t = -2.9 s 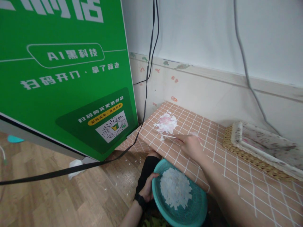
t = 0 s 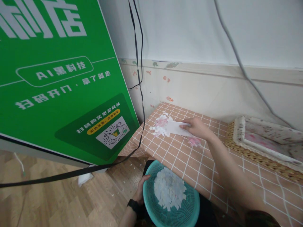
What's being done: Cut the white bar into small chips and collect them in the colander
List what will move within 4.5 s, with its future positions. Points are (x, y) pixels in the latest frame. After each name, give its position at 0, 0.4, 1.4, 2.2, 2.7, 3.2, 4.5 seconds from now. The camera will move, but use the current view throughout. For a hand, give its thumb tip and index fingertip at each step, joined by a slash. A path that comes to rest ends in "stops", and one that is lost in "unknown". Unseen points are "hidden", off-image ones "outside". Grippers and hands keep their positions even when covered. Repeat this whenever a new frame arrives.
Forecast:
teal plastic colander: (171, 194) (171, 196) hidden (171, 196) (170, 196) (165, 195) (167, 196)
flat white rectangular scraper: (180, 129) (179, 131) (183, 132) (178, 133) (179, 135) (176, 138) (180, 134)
right hand: (183, 126)/(179, 125) (182, 127)/(179, 127) (186, 130)/(185, 131) (180, 131)/(179, 132) (184, 133)/(183, 135) (181, 137)/(179, 138) (186, 133)/(183, 129)

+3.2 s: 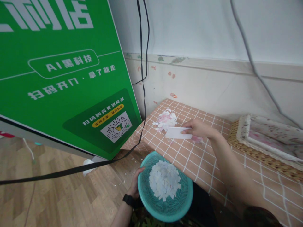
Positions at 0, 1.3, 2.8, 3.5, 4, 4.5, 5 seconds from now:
teal plastic colander: (165, 187) (168, 187) (174, 196) (173, 197) (174, 198) (174, 198) (172, 195)
flat white rectangular scraper: (178, 133) (183, 130) (188, 132) (193, 135) (189, 133) (188, 136) (192, 143)
left hand: (143, 167)/(147, 166) (149, 168)/(153, 172) (152, 173)/(158, 176) (152, 173)/(157, 177) stops
right hand: (184, 132)/(182, 134) (189, 129)/(186, 125) (190, 128)/(185, 125) (194, 131)/(189, 128) (190, 130)/(185, 127) (190, 133)/(184, 129) (199, 144)/(195, 139)

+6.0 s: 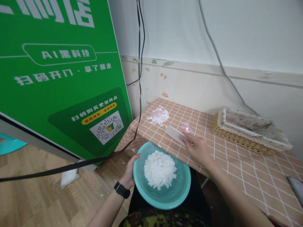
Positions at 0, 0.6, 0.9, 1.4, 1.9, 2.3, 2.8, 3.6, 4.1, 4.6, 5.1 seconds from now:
teal plastic colander: (162, 175) (161, 175) (160, 175) (159, 174) (158, 174) (158, 172) (158, 172) (157, 172) (157, 171) (175, 189) (182, 191)
flat white rectangular scraper: (177, 136) (177, 125) (172, 127) (168, 130) (167, 129) (168, 134) (166, 144) (172, 133) (170, 139) (168, 132) (155, 142)
left hand: (142, 156)/(145, 158) (141, 154)/(146, 156) (141, 155)/(145, 156) (140, 154)/(145, 156) (139, 154)/(144, 155) (138, 153)/(143, 155) (138, 153)/(143, 154) (137, 152)/(142, 154) (137, 152)/(143, 152) (153, 164)/(159, 168) (161, 167)/(167, 170)
right hand: (183, 138)/(180, 135) (181, 124)/(179, 122) (177, 125)/(174, 123) (173, 131)/(171, 130) (173, 130)/(171, 131) (175, 134)/(171, 132) (175, 145)/(170, 142) (180, 135)/(176, 132) (178, 138)/(175, 137) (176, 135)/(173, 133) (165, 145)/(161, 141)

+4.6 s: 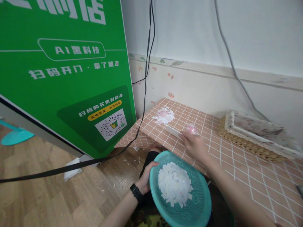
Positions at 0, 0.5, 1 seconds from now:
teal plastic colander: (180, 190) (187, 192) (183, 192)
flat white rectangular scraper: (175, 132) (162, 141) (160, 133)
left hand: (158, 163)/(164, 167) (165, 167)/(172, 171) (165, 167)/(171, 170)
right hand: (182, 136)/(179, 134) (172, 146)/(167, 142) (163, 143)/(158, 135)

